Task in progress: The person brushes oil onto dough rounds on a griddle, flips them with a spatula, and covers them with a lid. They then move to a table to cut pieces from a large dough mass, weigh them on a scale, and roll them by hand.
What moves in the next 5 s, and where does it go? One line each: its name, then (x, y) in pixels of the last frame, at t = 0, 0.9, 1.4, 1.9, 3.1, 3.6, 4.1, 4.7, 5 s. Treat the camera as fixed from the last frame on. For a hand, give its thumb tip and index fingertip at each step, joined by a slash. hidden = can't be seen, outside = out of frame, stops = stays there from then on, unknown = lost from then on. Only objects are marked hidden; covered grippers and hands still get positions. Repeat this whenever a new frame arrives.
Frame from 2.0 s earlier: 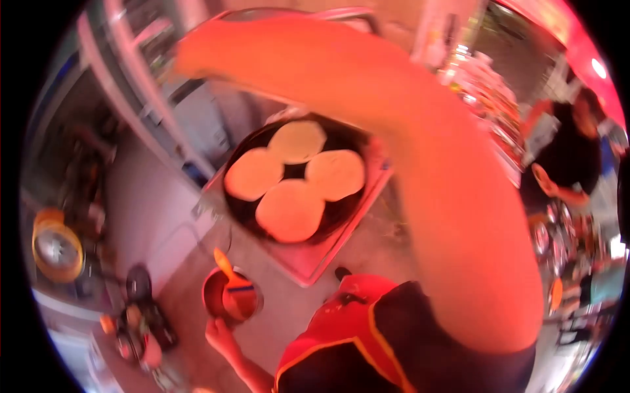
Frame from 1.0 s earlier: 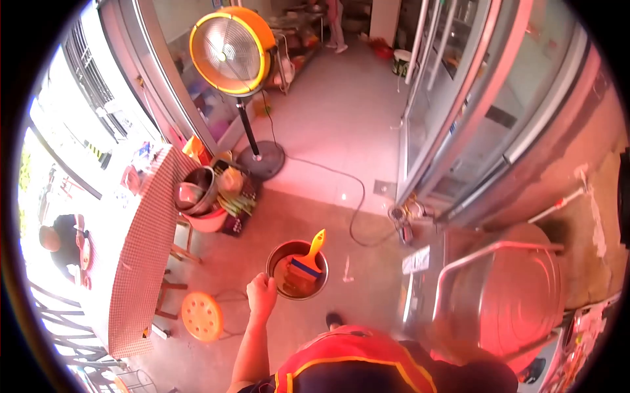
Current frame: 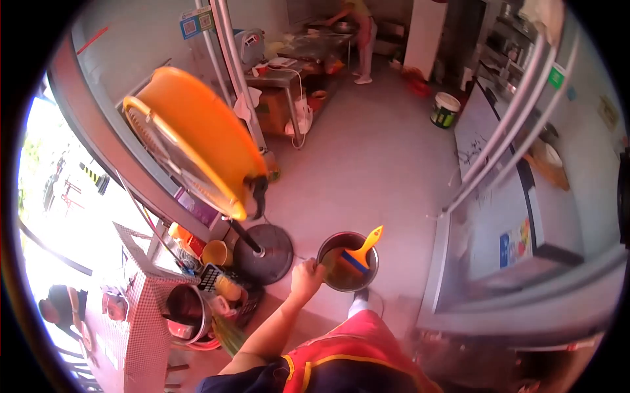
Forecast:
metal oil pot with yellow brush: (348, 261) (303, 89) (273, 81) (273, 72) stops
white digital kitchen scale: (282, 62) (282, 62) (282, 62) (282, 62) (279, 68) (295, 49) (294, 58) stops
left hand: (318, 267)/(315, 272) (297, 81)/(296, 85) (279, 71)/(278, 76) (285, 57)/(283, 57) (286, 65)/(282, 71) (300, 47)/(297, 51) (299, 55)/(298, 57) (304, 54)/(303, 56) (306, 55)/(300, 58)
right hand: (424, 347)/(426, 348) (432, 182)/(436, 186) (396, 97)/(398, 99) (362, 69)/(363, 71) (308, 48)/(308, 50) (309, 48)/(308, 50) (315, 44)/(314, 46) (282, 49)/(283, 49) (279, 43)/(279, 45)

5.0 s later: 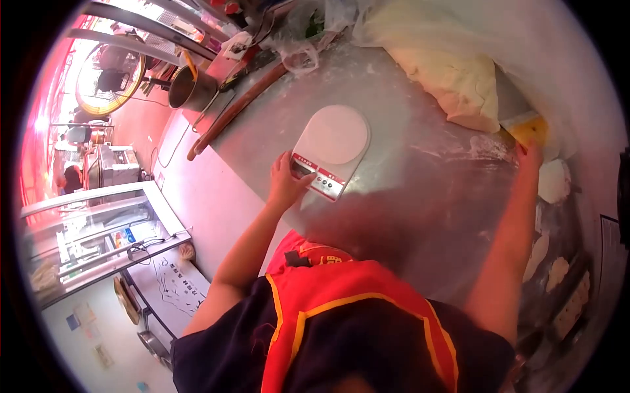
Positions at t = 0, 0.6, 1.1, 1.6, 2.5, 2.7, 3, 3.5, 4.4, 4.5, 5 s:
yellow dough scraper: (526, 128) (456, 250) (424, 240) (460, 209) (480, 81) (470, 85) (472, 94) (533, 167) (462, 145) (468, 150) (435, 89)
long piece of dough: hidden hidden hidden hidden (482, 114) (463, 113) (461, 116) (479, 117) (423, 118) (422, 128) (424, 141)
left hand: (311, 176)/(291, 154) (321, 178)/(289, 152) (319, 179)/(290, 150) (416, 170)/(423, 138) (475, 127)/(488, 108) (473, 129)/(486, 115) (471, 134)/(485, 126) (470, 135)/(480, 122) (418, 139)/(438, 122) (411, 149)/(431, 132) (415, 123)/(407, 100)
right hand: (532, 136)/(530, 137) (470, 257)/(478, 250) (441, 252)/(450, 251) (475, 226)/(481, 220) (497, 93)/(490, 86) (486, 98)/(482, 94) (481, 104)/(478, 99) (529, 175)/(543, 158) (458, 152)/(469, 120) (465, 159)/(472, 125) (456, 113)/(437, 80)

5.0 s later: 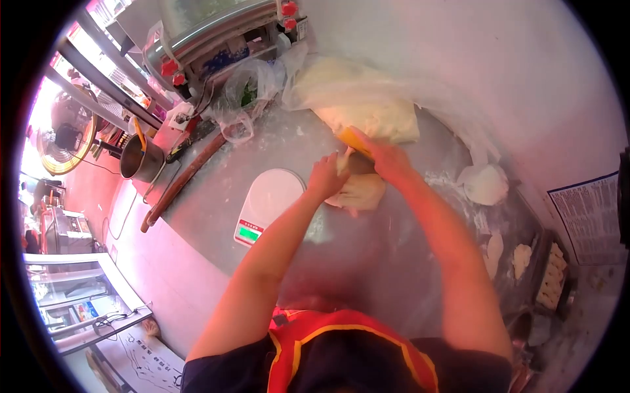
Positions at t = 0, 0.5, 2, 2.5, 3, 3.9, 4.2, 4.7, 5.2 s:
yellow dough scraper: (355, 141) (436, 264) (428, 322) (431, 332) (436, 330) (430, 313) (407, 303) (369, 297) (324, 264)
long piece of dough: (356, 189) (358, 237) (374, 271) (382, 226) (389, 219) (393, 237) (358, 247) (347, 251) (355, 246)
left hand: (345, 174)/(335, 155) (358, 250)/(346, 213) (386, 297)/(401, 278) (410, 235)/(415, 219) (408, 212)/(408, 190) (378, 255)/(383, 229) (340, 260)/(345, 234) (312, 251)/(314, 233) (317, 248)/(317, 230)
right hand: (379, 157)/(358, 131) (441, 274)/(458, 250) (427, 335)/(451, 321) (430, 345)/(452, 333) (434, 343)/(456, 332) (432, 325)/(455, 310) (411, 313)/(424, 297) (369, 315)/(392, 295) (333, 289)/(342, 263)

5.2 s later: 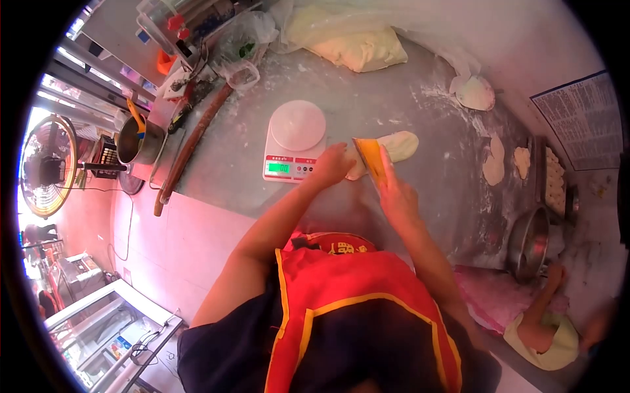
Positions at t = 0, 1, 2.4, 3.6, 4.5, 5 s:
yellow dough scraper: (370, 159) (360, 144) (334, 129) (287, 140) (390, 184) (405, 186)
small dough portion: (351, 162) (340, 149) (293, 123) (295, 122) (295, 122) (304, 89)
tiny dough scrap: hidden hidden hidden (278, 141) (349, 193) (349, 193)
left hand: (351, 160)/(345, 145) (340, 146)/(326, 131) (286, 136)/(272, 130) (278, 148)/(274, 151) (288, 119)/(272, 98) (311, 97)/(299, 78)
right hand: (384, 183)/(388, 150) (374, 166)/(374, 132) (352, 147)/(349, 112) (318, 158)/(296, 126) (401, 196)/(412, 163) (415, 197)/(430, 166)

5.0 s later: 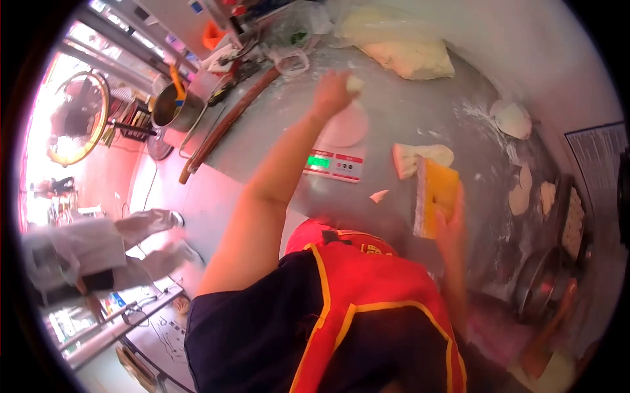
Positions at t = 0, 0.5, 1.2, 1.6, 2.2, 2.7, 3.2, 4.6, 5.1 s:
yellow dough scraper: (436, 197) (430, 162) (423, 149) (422, 150) (422, 153) (422, 152) (466, 187) (345, 127) (321, 125)
long piece of dough: (421, 157) (434, 158) (439, 155) stops
small dough portion: hidden (411, 161) (343, 116) (342, 119) (342, 119) (348, 117) (341, 114) stops
tiny dough scrap: (378, 196) (378, 196) (378, 196) (379, 188) (332, 116) hidden hidden hidden hidden
left hand: (357, 94)/(348, 74) (412, 166)/(406, 145) (343, 119)/(330, 108) (383, 203)/(383, 194) (335, 131)/(336, 125) (334, 125)/(340, 108) (324, 128)/(321, 99) (325, 128)/(319, 123) (310, 131)/(308, 129)
right hand: (443, 211)/(463, 183) (434, 188)/(444, 154) (425, 161)/(437, 133) (422, 162)/(434, 134) (424, 163)/(435, 134) (424, 165)/(436, 135) (470, 195)/(488, 173) (367, 156)/(361, 119) (349, 156)/(330, 120)

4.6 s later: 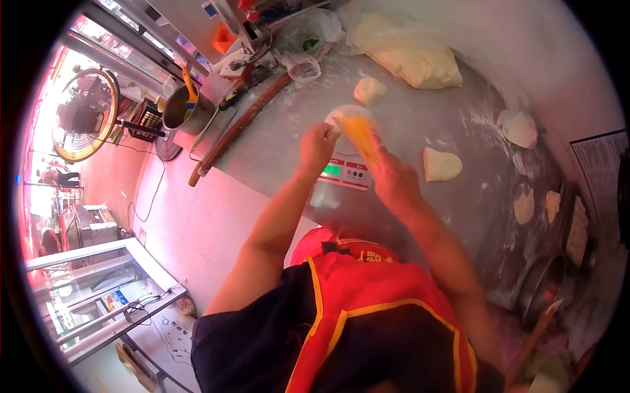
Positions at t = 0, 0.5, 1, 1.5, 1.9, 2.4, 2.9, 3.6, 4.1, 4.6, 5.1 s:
yellow dough scraper: (358, 137) (333, 133) (448, 200) (470, 211) (472, 178) (454, 155) (453, 153) (437, 169) (418, 181) stops
long piece of dough: (441, 164) (441, 164) (441, 164) (441, 164) (453, 166) (445, 163) hidden hidden (452, 157) stops
small dough portion: (352, 122) (352, 122) (352, 122) (397, 108) (422, 106) stops
small dough portion: hidden hidden hidden hidden hidden hidden (358, 125) (344, 133) (356, 128) stops
left hand: (337, 136)/(331, 130) (322, 138)/(320, 136) (339, 128)/(335, 108) (403, 119)/(392, 99) (437, 169)/(436, 150) (441, 168)/(430, 157) (355, 122)/(337, 125) (354, 154)/(355, 163) (324, 140)/(329, 137) (337, 117)/(336, 116) (354, 142)/(351, 119)
right hand: (379, 165)/(374, 129) (360, 165)/(343, 129) (456, 211)/(474, 182) (476, 224)/(497, 201) (473, 199)/(490, 175) (457, 175)/(467, 149) (455, 168)/(464, 143) (429, 174)/(436, 147) (424, 191)/(431, 164) stops

